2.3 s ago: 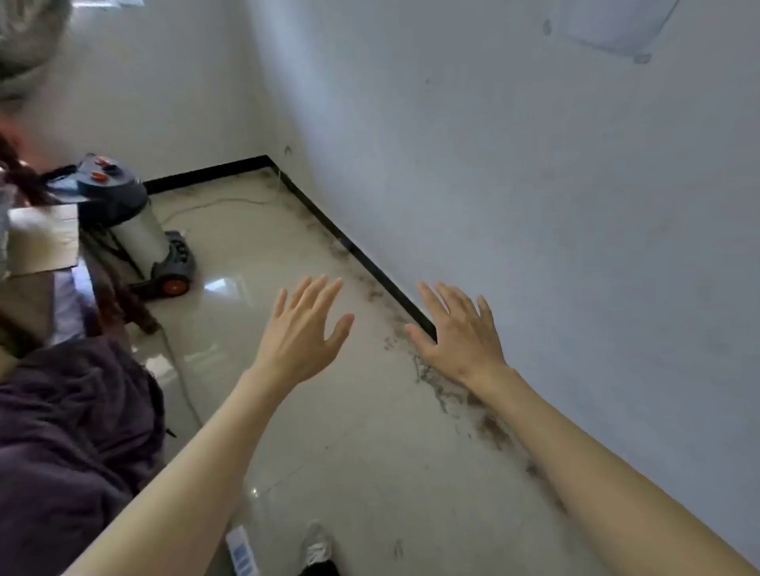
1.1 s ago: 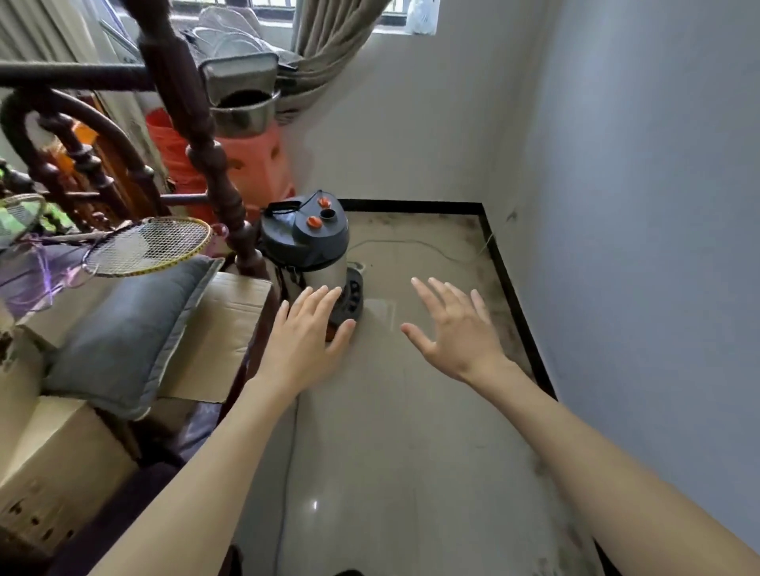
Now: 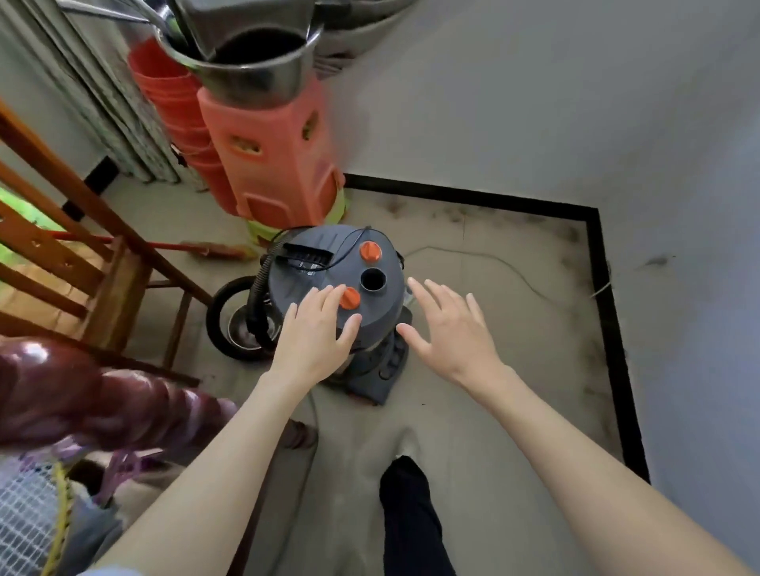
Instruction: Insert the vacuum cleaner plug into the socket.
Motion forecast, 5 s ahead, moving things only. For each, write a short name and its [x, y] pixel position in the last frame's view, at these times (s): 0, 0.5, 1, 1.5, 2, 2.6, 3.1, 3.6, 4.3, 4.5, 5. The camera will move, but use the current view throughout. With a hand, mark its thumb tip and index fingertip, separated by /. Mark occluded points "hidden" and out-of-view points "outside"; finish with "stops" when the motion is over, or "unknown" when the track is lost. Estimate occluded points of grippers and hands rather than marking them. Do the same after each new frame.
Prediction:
grey canister vacuum cleaner: [341, 297] [341, 297] [341, 297] [350, 306] [409, 318] [495, 326] [531, 322] [547, 324] stops
black power cord with plug: [350, 243] [350, 243] [350, 243] [350, 243] [350, 243] [350, 243] [350, 243] [350, 243] [470, 279] [460, 279] [452, 280]
black ribbed vacuum hose: [243, 303] [243, 303] [243, 303] [243, 303] [243, 303] [243, 303] [243, 303] [448, 329] stops
left hand: [355, 315]/[342, 283] [345, 264]/[332, 247] [314, 265]/[312, 241] [321, 273]/[319, 255] [383, 295]/[380, 276] [467, 323]/[459, 307] [474, 347]/[463, 326] [465, 320]/[465, 308] [462, 275]/[462, 281] [453, 276]/[456, 280] [441, 276]/[448, 276]
right hand: [400, 320]/[412, 272] [379, 263]/[380, 233] [328, 271]/[340, 259] [330, 272]/[344, 267] [394, 291]/[407, 284] [484, 327]/[489, 304] [497, 316]/[512, 327] [508, 323]/[517, 316] [486, 306]/[493, 284] [491, 303]/[495, 293] [469, 266]/[466, 274]

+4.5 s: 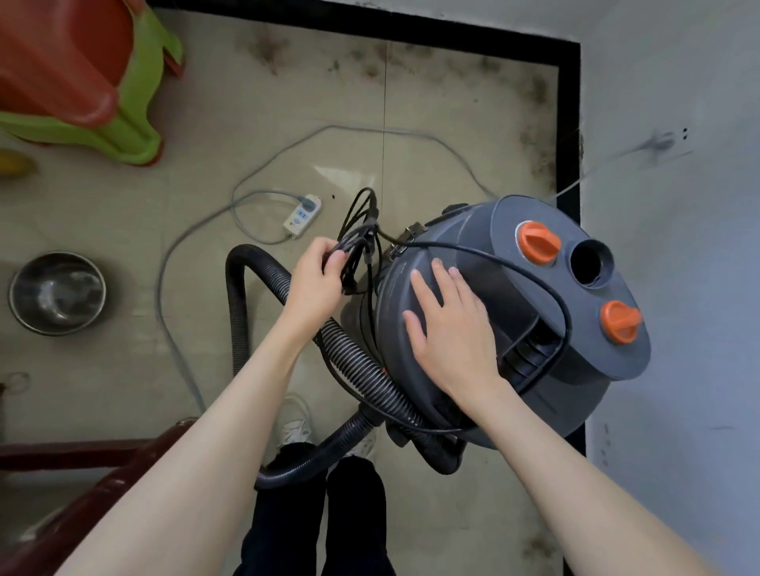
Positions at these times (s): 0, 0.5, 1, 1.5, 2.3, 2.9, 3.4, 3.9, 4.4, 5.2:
black power cord with plug: [359, 238] [338, 243] [328, 233] [325, 209] [277, 260] [275, 284] [286, 302] [263, 303] [229, 301] [287, 324]
left hand: [336, 248]/[343, 255] [307, 256]/[320, 260] [300, 275]/[303, 276] [315, 214]/[314, 191] [263, 227]/[254, 230] [276, 247]/[274, 260] [279, 259]/[259, 303] [278, 292]/[268, 272] [215, 249]/[222, 267] [360, 341]/[332, 313]
right hand: [409, 308]/[420, 277] [372, 213]/[367, 231] [343, 201]/[337, 208] [322, 201]/[310, 203] [314, 293]/[293, 291] [298, 308]/[286, 330] [336, 264]/[327, 290] [353, 280]/[333, 313] [352, 291]/[353, 333] [414, 245]/[376, 271]

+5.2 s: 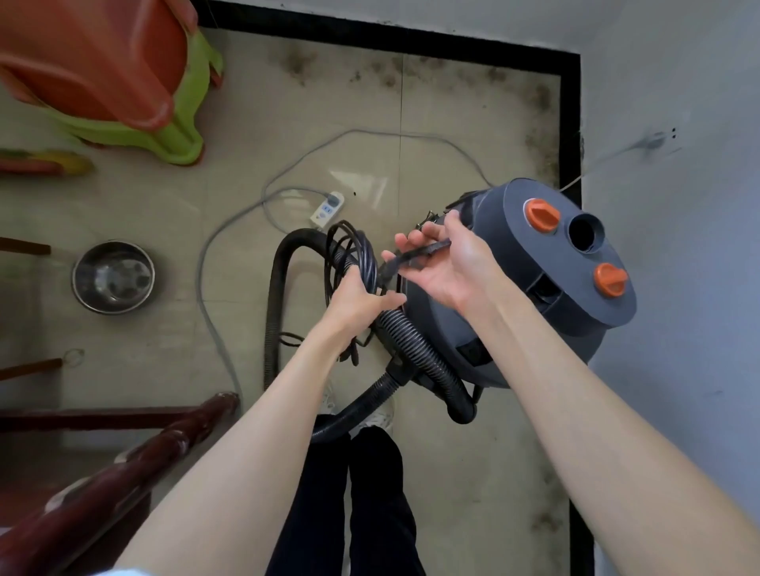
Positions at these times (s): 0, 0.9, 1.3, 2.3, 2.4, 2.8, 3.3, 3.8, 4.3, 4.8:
black power cord with plug: [353, 273] [351, 281] [355, 266] outside outside hidden hidden hidden outside outside
left hand: [404, 293]/[378, 275] [382, 286]/[376, 297] [383, 281]/[375, 291] outside outside unknown
right hand: [449, 213]/[423, 229] [411, 286]/[408, 294] [414, 277]/[413, 266] [333, 233]/[341, 178] [324, 199]/[329, 148] unknown

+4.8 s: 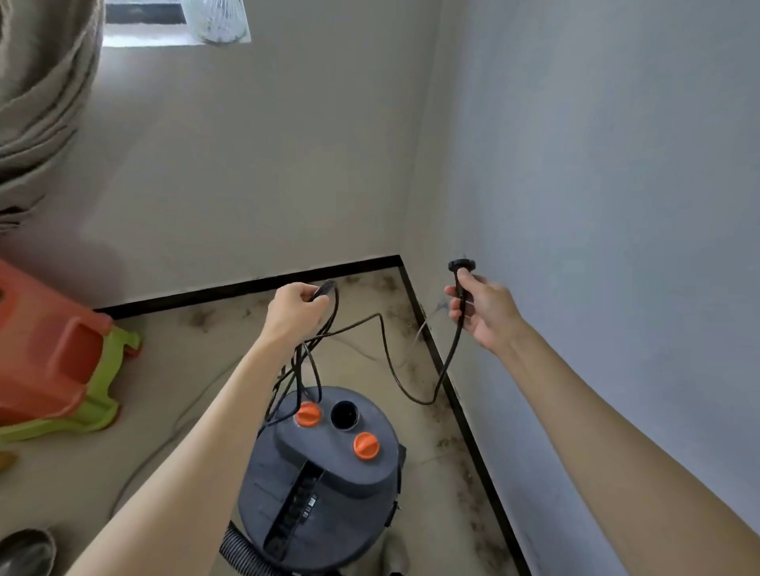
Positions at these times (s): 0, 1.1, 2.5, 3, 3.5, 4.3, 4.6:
black power cord with plug: [318, 344] [278, 361] [240, 423] [250, 432] stops
left hand: [322, 298]/[331, 298] [265, 340]/[264, 338] [224, 438]/[224, 439] [225, 441]/[218, 427] [228, 459]/[226, 432] stops
right hand: [456, 274]/[453, 281] [315, 319]/[313, 320] [214, 407]/[221, 404] [234, 420]/[236, 419] [236, 418]/[241, 416] [234, 420]/[239, 416] [233, 423]/[237, 418]

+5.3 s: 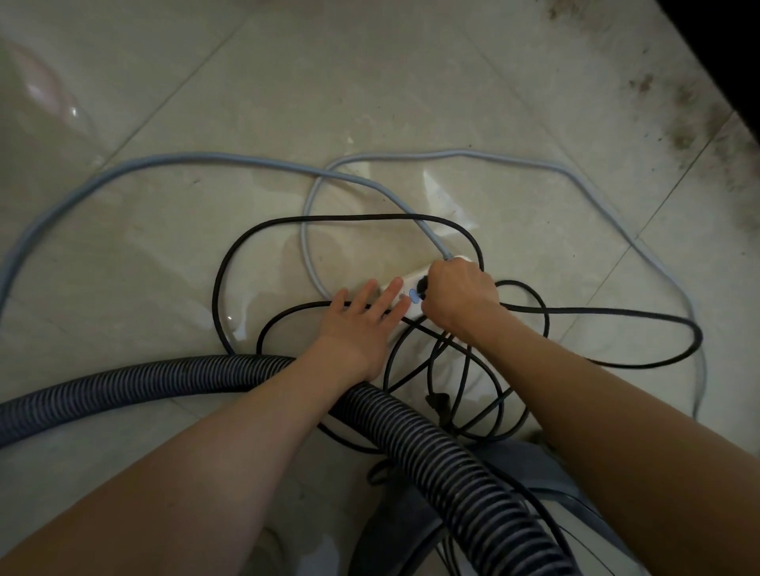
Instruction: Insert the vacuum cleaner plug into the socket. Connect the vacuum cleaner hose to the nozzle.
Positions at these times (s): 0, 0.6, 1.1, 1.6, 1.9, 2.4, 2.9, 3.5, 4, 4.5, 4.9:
grey canister vacuum cleaner: [487, 517] [487, 517] [487, 517] [487, 517] [487, 517] [487, 517] outside outside outside outside hidden
black power cord with plug: [433, 344] [415, 346] [484, 407] stops
black ribbed vacuum hose: [362, 407] [362, 407] [362, 407] [362, 407] [362, 407] [362, 407] [362, 407] [362, 407] [268, 491] [276, 525] outside
left hand: [381, 338]/[405, 289] [375, 296]/[382, 272] [476, 537]/[466, 392] unknown
right hand: [429, 286]/[436, 276] [429, 303]/[435, 287] [585, 416]/[559, 429] unknown

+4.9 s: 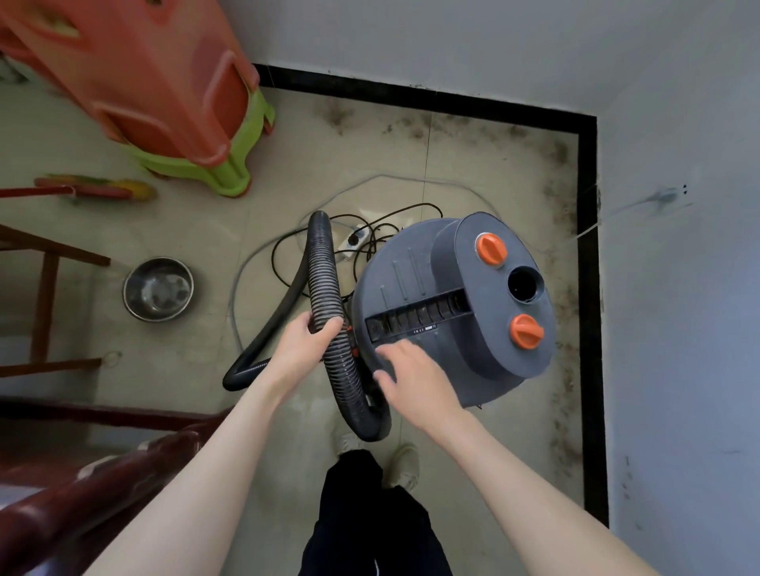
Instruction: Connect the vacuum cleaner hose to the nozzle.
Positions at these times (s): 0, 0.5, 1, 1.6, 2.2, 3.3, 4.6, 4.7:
black ribbed vacuum hose: [329, 311] [345, 396] [410, 411] [749, 512] hidden outside outside outside
left hand: [339, 316]/[338, 317] [350, 379]/[354, 374] [354, 330]/[383, 346] [604, 255]/[566, 307] unknown
right hand: [373, 370]/[375, 345] [384, 490]/[391, 460] [465, 512]/[480, 467] outside unknown

